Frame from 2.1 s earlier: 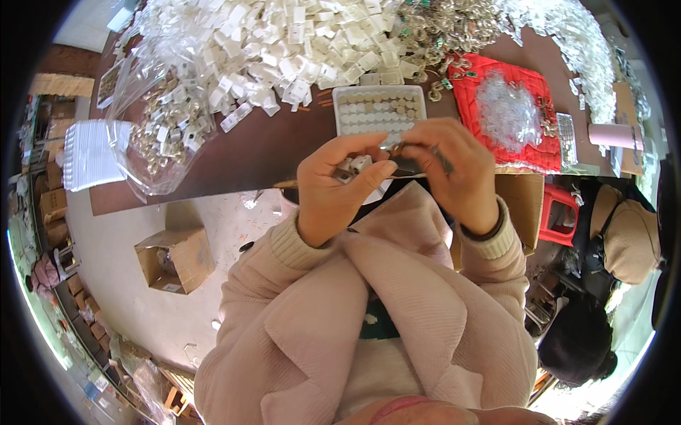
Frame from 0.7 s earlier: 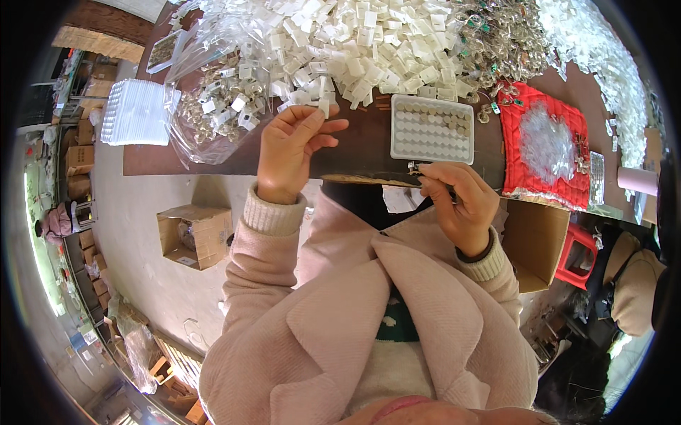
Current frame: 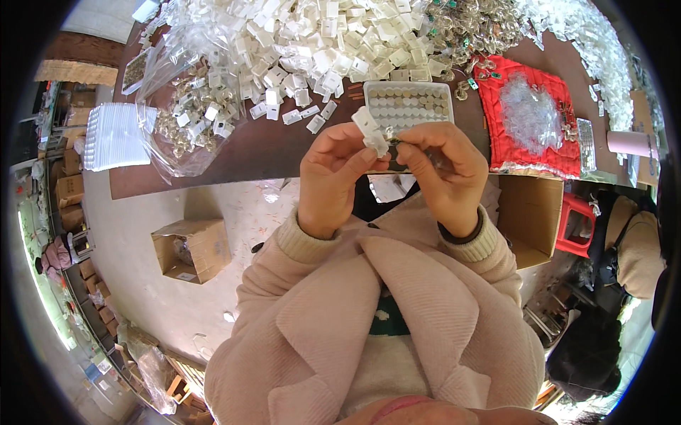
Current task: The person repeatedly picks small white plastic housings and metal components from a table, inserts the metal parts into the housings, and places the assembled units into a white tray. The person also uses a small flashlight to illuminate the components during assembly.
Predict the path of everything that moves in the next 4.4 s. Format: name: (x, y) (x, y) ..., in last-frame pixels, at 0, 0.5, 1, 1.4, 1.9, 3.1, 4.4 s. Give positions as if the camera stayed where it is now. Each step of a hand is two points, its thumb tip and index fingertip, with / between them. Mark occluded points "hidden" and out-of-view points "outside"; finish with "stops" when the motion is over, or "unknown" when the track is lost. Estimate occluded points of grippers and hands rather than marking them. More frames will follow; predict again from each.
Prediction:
white hinged plastic housing: (370, 132) (364, 144) (361, 143) (357, 142) (355, 135) (385, 137) (371, 134)
metal clasp with LED circuit board: (392, 138) (382, 159) (413, 167) (398, 171) (383, 177) (396, 187) (387, 186)
left hand: (366, 154)/(362, 134) (369, 171)/(357, 151) (369, 168)/(350, 155) (354, 165)/(342, 152) (346, 152)/(345, 141) (370, 155)/(372, 143) (358, 149)/(360, 143)
right hand: (406, 149)/(402, 135) (392, 167)/(386, 151) (390, 165)/(394, 150) (377, 178)/(376, 157) (448, 118)/(446, 104) (399, 152)/(392, 139) (390, 145)/(388, 136)

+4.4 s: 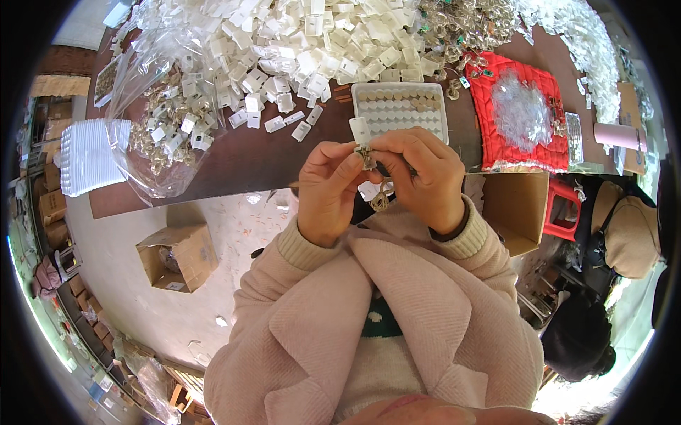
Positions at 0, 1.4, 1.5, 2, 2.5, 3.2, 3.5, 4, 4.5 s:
white hinged plastic housing: (362, 141) (371, 168) (367, 169) (399, 175) (403, 177) (405, 180) (400, 181) (275, 159) (359, 171)
metal clasp with LED circuit board: (381, 195) (383, 215) (383, 218) (398, 208) (406, 210) (404, 209) (393, 211) hidden hidden
white hinged plastic housing: (306, 123) (306, 123) (306, 123) (306, 123) (306, 123) (306, 123) (306, 123) (306, 123) (403, 145)
left hand: (348, 156)/(350, 150) (352, 161)/(370, 150) (351, 164)/(373, 153) (385, 171)/(390, 165) (390, 172)/(394, 163) (391, 180)/(392, 162) (385, 181)/(384, 168) (308, 146)/(299, 133) (388, 172)/(378, 163)
right hand: (383, 152)/(381, 143) (385, 180)/(386, 174) (386, 186)/(387, 177) (495, 123)/(497, 109) (508, 118)/(508, 115) (420, 178)/(423, 172) (418, 177)/(419, 172) (386, 171)/(384, 154) (403, 151)/(397, 142)

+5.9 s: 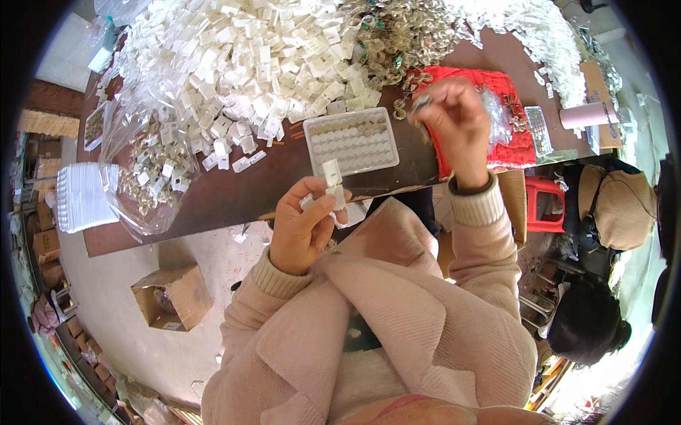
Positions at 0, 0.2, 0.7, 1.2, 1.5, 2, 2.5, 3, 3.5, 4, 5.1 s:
white hinged plastic housing: (308, 202) (312, 197) (299, 206) (293, 210) (295, 216) (295, 211) (299, 207) (306, 208) (297, 211) (312, 213) (297, 214)
white hinged plastic housing: (334, 184) (341, 173) (322, 184) (314, 184) (316, 189) (314, 181) (316, 180) (327, 183) (320, 185) (339, 185) (316, 189)
metal clasp with LED circuit board: (419, 113) (357, 183) (342, 208) (347, 209) (344, 214) (344, 214) (498, 113) hidden hidden hidden hidden
metal clasp with LED circuit board: hidden hidden hidden hidden hidden hidden hidden hidden (449, 79) (360, 192) (337, 201)
left hand: (329, 196)/(333, 187) (337, 193)/(334, 181) (326, 202)/(315, 190) (320, 203)/(310, 187) (329, 206)/(315, 193) (322, 202)/(310, 194) (319, 192)/(317, 185) (329, 195)/(321, 188) (321, 199)/(314, 188) (342, 205)/(336, 186) (325, 207)/(312, 194)
right hand: (417, 110)/(427, 96) (367, 186)/(372, 178) (351, 208)/(343, 190) (354, 197)/(350, 183) (348, 204)/(344, 191) (348, 212)/(339, 190) (495, 122)/(497, 111) (462, 89)/(464, 79) (447, 86)/(447, 74) (371, 197)/(361, 171) (346, 205)/(346, 191)

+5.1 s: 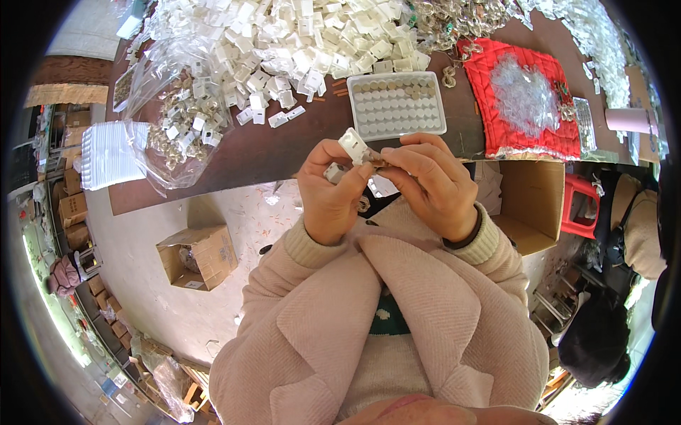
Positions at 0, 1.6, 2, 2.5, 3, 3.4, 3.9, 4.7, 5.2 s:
white hinged plastic housing: (334, 173) (330, 182) (329, 176) (328, 161) (331, 159) (328, 160) (329, 160) (321, 160) (327, 158)
white hinged plastic housing: (358, 149) (357, 144) (354, 140) (353, 131) (360, 129) (356, 129) (359, 129) (349, 128) (356, 127)
metal clasp with LED circuit board: (379, 163) (413, 171) (404, 184) (368, 180) stops
left hand: (365, 169)/(352, 154) (358, 163)/(342, 152) (353, 162)/(343, 150) (342, 144)/(347, 136) stops
right hand: (388, 168)/(390, 152) (387, 167)/(388, 151) (379, 173)/(372, 156) (419, 98)/(414, 83) (404, 113)/(402, 105) (405, 116)/(401, 105) (391, 141)/(383, 124) (396, 125)/(381, 102) (386, 125)/(381, 115)

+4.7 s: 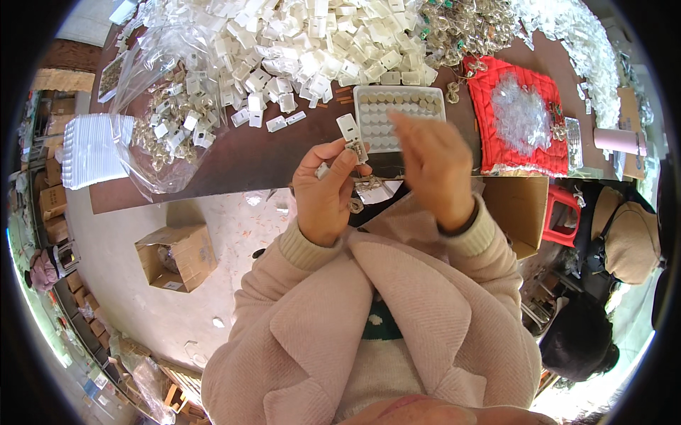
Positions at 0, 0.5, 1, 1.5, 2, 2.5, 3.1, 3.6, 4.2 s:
white hinged plastic housing: (321, 170) (327, 168) (326, 169) (340, 175) hidden hidden hidden hidden (357, 182)
white hinged plastic housing: (352, 138) (359, 138) (359, 143) (378, 159) (364, 163) (383, 169) (394, 169) (405, 171) (396, 175)
metal clasp with LED circuit board: (366, 185) (368, 189) (367, 197) (371, 216) (371, 219) (391, 223) (390, 218) (397, 219) (390, 216)
left hand: (346, 156)/(344, 144) (349, 156)/(348, 144) (350, 155)/(352, 144) (358, 168)/(366, 160) (345, 149)/(364, 146) (365, 162)/(381, 163) (381, 160)/(390, 153) (388, 167)/(394, 155) (381, 176)/(382, 162)
right hand: (400, 139)/(390, 115) (391, 138)/(388, 129) (375, 163)/(373, 147) (382, 149)/(377, 137) (378, 179)/(374, 166) (397, 183)/(400, 173) (490, 125)/(493, 112) (441, 159)/(443, 154) (412, 171)/(414, 164)

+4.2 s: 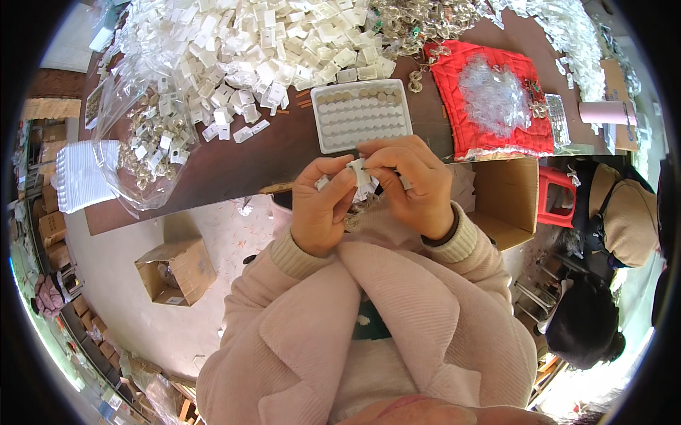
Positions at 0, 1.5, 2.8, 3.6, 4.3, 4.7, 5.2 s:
white hinged plastic housing: (322, 183) (310, 185) (293, 188) (283, 194) (288, 192) (285, 194) (290, 181)
white hinged plastic housing: (359, 171) (324, 179) (310, 187) (298, 185) (295, 177) (291, 184) hidden
white hinged plastic housing: hidden hidden (345, 172) (315, 162) (306, 146) (306, 148) (316, 143)
metal clasp with LED circuit board: hidden (352, 162) (353, 147) (334, 177) (330, 196) (326, 192) (334, 194)
left hand: (344, 174)/(346, 160) (339, 168)/(344, 162) (341, 185)/(331, 169) (328, 182)/(315, 160) (316, 170)/(300, 156) (311, 173)/(299, 160) (310, 163)/(307, 149)
right hand: (375, 166)/(373, 158) (369, 172)/(360, 156) (363, 157)/(361, 142) (347, 182)/(340, 167) (335, 175)/(327, 159) (337, 171)/(341, 156) (370, 144)/(362, 127)

